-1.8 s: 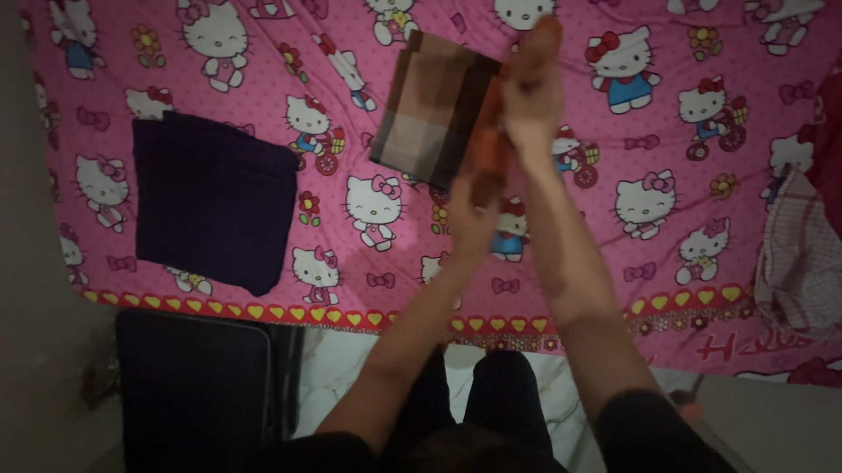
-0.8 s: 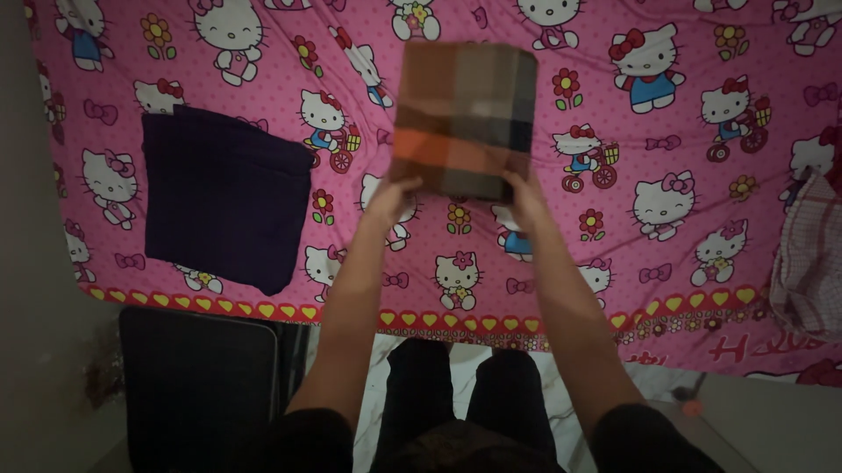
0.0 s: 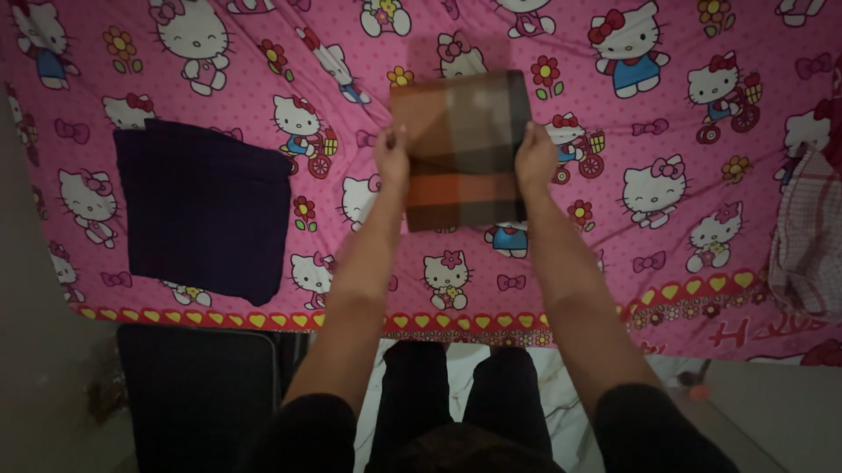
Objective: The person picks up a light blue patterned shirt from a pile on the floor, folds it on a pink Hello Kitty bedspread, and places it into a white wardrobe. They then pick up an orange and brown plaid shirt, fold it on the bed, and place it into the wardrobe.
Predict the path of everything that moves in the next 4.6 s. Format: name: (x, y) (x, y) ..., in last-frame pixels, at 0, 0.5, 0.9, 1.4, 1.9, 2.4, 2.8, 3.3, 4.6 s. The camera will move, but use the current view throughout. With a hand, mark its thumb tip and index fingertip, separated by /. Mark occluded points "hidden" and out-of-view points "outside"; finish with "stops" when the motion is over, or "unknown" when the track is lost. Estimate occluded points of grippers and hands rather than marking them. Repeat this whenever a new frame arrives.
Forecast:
orange and brown plaid shirt: (462, 151) (468, 157) (463, 173) (451, 177) (462, 212) (507, 304) (548, 387) outside outside
left hand: (404, 130)/(400, 133) (430, 173)/(408, 145) (424, 189)/(412, 187) (420, 206)/(420, 210) (419, 216)/(429, 218) (478, 290)/(482, 301) (530, 363)/(525, 331) outside/(582, 427) outside
right hand: (530, 124)/(530, 131) (511, 139)/(522, 129) (507, 194)/(499, 195) (485, 213)/(484, 205) (504, 244)/(499, 243) (541, 314)/(530, 316) (573, 421)/(567, 403) outside outside/(343, 443)

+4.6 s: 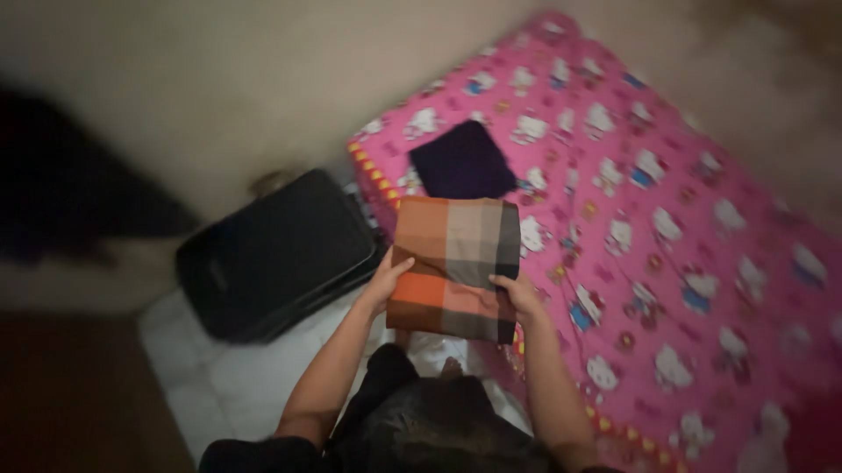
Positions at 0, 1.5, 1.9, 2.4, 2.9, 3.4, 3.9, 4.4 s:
orange and brown plaid shirt: (454, 268) outside outside outside outside outside outside outside
left hand: (413, 260)/(410, 240) outside outside outside outside outside outside outside
right hand: (491, 277)/(492, 267) outside outside outside outside outside outside outside

